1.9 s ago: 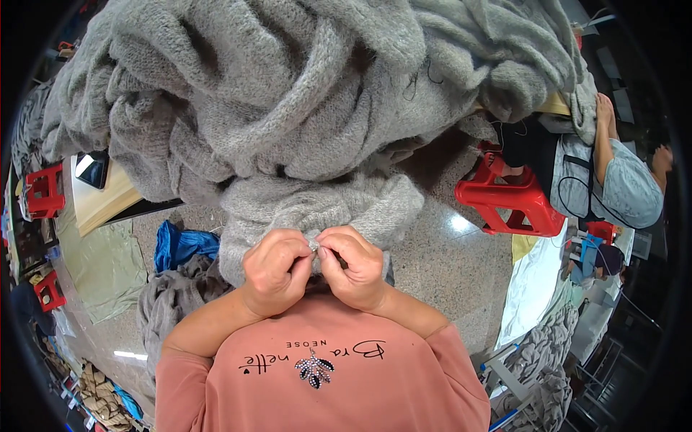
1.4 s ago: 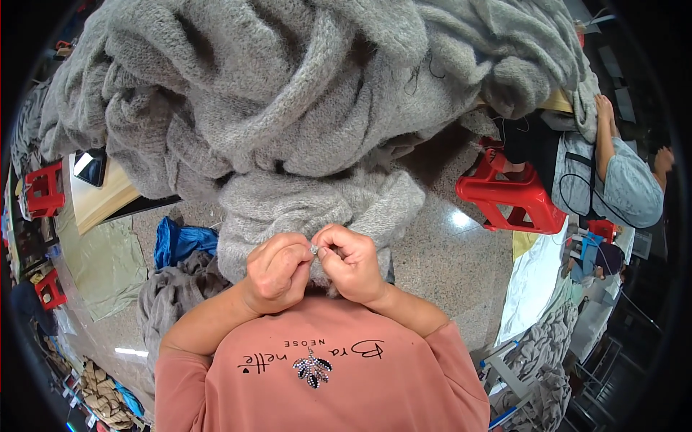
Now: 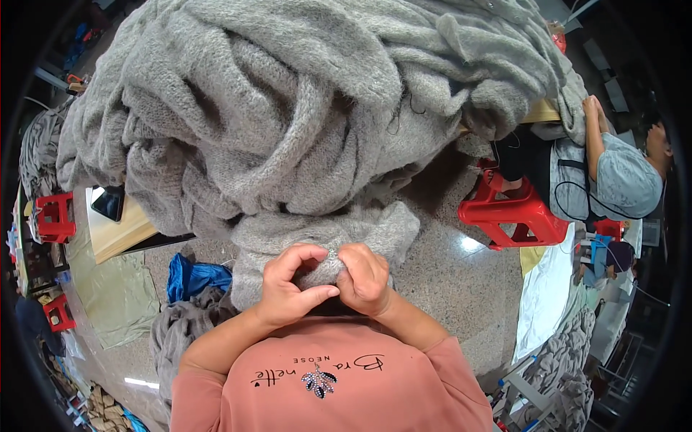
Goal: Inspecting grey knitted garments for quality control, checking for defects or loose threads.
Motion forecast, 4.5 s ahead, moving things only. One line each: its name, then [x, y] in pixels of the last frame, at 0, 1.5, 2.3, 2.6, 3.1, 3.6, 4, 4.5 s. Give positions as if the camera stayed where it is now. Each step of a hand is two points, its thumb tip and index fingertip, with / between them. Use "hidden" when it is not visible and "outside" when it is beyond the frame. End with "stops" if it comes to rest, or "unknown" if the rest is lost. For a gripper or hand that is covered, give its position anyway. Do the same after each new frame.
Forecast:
grey knitted cardigan with sparkly buttons: [322, 240] [322, 248] [320, 250] [318, 255] [318, 251] [315, 250] [317, 253] [354, 246]
left hand: [328, 277]/[321, 259] [320, 277]/[318, 271] [308, 286]/[307, 282] [308, 298]/[311, 299] [301, 292]/[305, 290] [291, 282]/[287, 282] [286, 256]/[288, 251] [295, 261]/[296, 256]
right hand: [341, 265]/[340, 256] [334, 268]/[325, 270] [335, 286]/[329, 278] [337, 304]/[334, 296] [333, 298]/[329, 288] [318, 292]/[328, 276] [349, 261]/[335, 242] [307, 274]/[307, 265]

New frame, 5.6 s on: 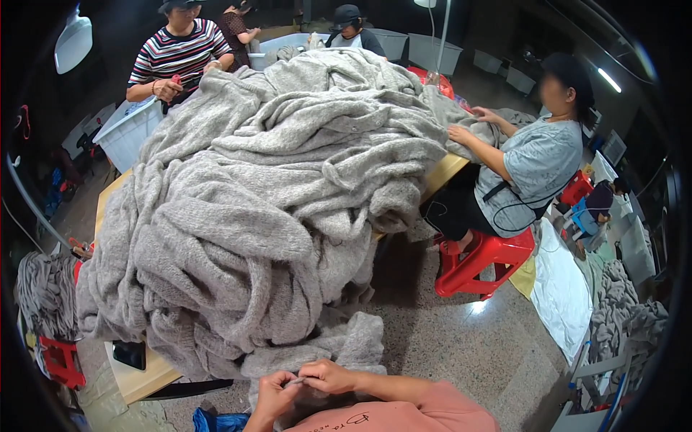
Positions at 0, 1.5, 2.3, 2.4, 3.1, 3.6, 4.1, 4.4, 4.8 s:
grey knitted cardigan with sparkly buttons: [319, 356] [308, 371] [323, 359] [327, 361] [322, 357] [327, 355] [341, 343] [344, 339] [344, 338]
left hand: [299, 384]/[297, 382] [272, 370]/[271, 369] [271, 346]/[274, 342] [273, 347]/[277, 344] [272, 346]/[278, 341] [272, 348]/[276, 341] [309, 362]/[311, 368] [315, 361]/[317, 365] [311, 358]/[311, 363]
right hand: [304, 387]/[302, 384] [344, 371]/[335, 366] [368, 328]/[363, 320] [370, 328]/[365, 318] [345, 353]/[344, 336] [349, 352]/[341, 345] [336, 380]/[329, 375] [320, 378]/[319, 372] [324, 372]/[322, 365]

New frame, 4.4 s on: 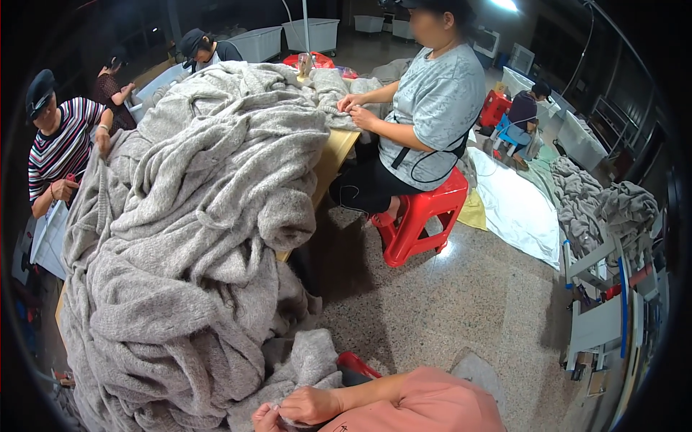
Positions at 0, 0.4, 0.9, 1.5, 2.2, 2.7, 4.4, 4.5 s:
grey knitted cardigan with sparkly buttons: [294, 374] [296, 371] [296, 370] [294, 372] [284, 384] [269, 405] [284, 394] [283, 392]
left hand: [278, 405]/[281, 408] [276, 401]/[278, 406] [271, 404]/[272, 401] [269, 408]/[270, 404] [264, 406]/[264, 407] [261, 417]/[257, 412] [282, 417]/[282, 416] [282, 416]/[282, 416]
right hand: [292, 417]/[287, 413] [293, 410]/[287, 405] [286, 407]/[281, 405] [286, 407]/[278, 404] [285, 405]/[276, 401] [292, 398]/[275, 393] [280, 414]/[281, 412] [280, 414]/[280, 412]

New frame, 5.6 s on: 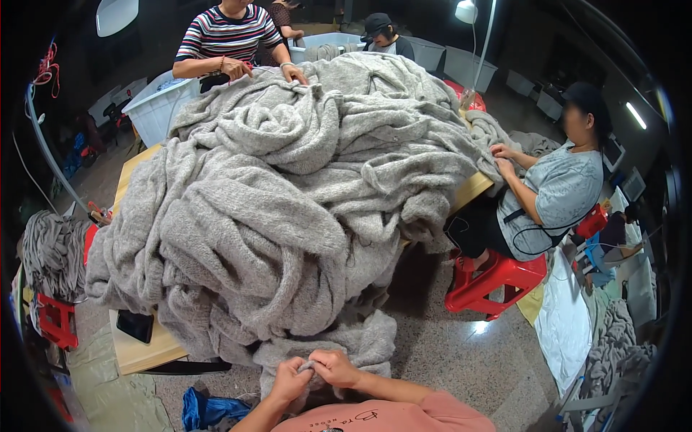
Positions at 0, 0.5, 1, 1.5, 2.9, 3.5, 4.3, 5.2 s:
grey knitted cardigan with sparkly buttons: [328, 348] [314, 365] [317, 363] [310, 361] [339, 342] [344, 343] [341, 347] [340, 347]
left hand: [312, 369]/[310, 371] [280, 351]/[286, 351] [258, 350]/[265, 343] [257, 345]/[265, 344] [299, 364]/[301, 362] [305, 367]/[307, 364] [296, 368]/[303, 364] [302, 372]/[303, 366]
right hand: [311, 363]/[310, 360] [344, 369]/[336, 358] [366, 353]/[358, 345] [372, 349]/[354, 338] [317, 365]/[309, 357] [323, 368]/[317, 366] [315, 373]/[320, 368] [322, 374]/[315, 369]

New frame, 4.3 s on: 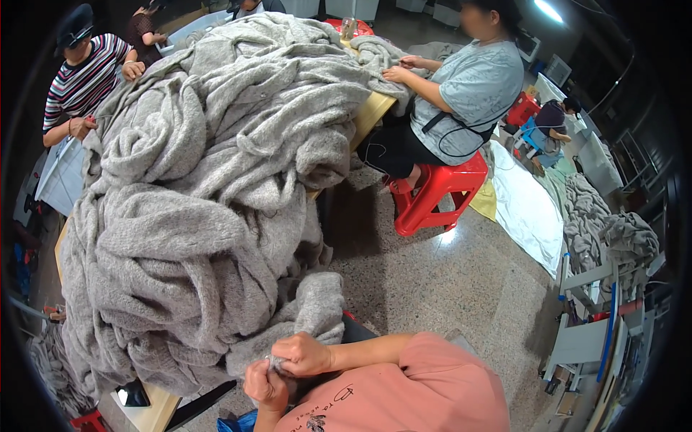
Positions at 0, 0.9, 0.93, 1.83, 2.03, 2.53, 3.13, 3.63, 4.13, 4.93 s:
grey knitted cardigan with sparkly buttons: [294, 329] [293, 329] [294, 330] [291, 359] [304, 355] [286, 357] [285, 342] [290, 342] [282, 339] [281, 359]
left hand: [265, 368]/[266, 361] [274, 368]/[270, 362] [274, 367]/[271, 362] [295, 403]/[290, 402] [278, 382]/[270, 371] [224, 346]/[220, 336] [290, 375]/[278, 367] [287, 382]/[282, 374] [304, 356]/[295, 352] [261, 356]/[257, 345]
right hand: [283, 364]/[285, 358] [289, 364]/[279, 362] [290, 364]/[280, 362] [307, 321]/[303, 309] [329, 317]/[319, 315] [325, 335]/[317, 314] [304, 290]/[290, 296] [312, 286]/[295, 293] [304, 293]/[288, 303] [311, 320]/[301, 310]

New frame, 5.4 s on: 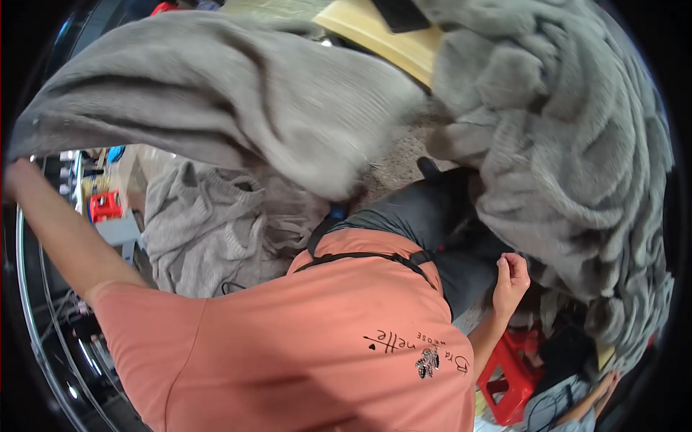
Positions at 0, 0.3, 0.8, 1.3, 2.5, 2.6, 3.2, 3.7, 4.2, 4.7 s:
grey knitted cardigan with sparkly buttons: [375, 233] [312, 220] [241, 205] hidden hidden hidden hidden hidden hidden hidden
grey knitted cardigan with white tag: hidden hidden hidden hidden [640, 264] [633, 246] [594, 185] [625, 226] [596, 354] [587, 331]
right hand: [505, 260]/[505, 256] [481, 247]/[486, 242] [470, 267]/[480, 260] [461, 274]/[470, 273] [598, 265]/[615, 281] [588, 246]/[599, 240] [582, 238]/[587, 233] [589, 271]/[595, 260] outside/[515, 424] [511, 300]/[523, 300]

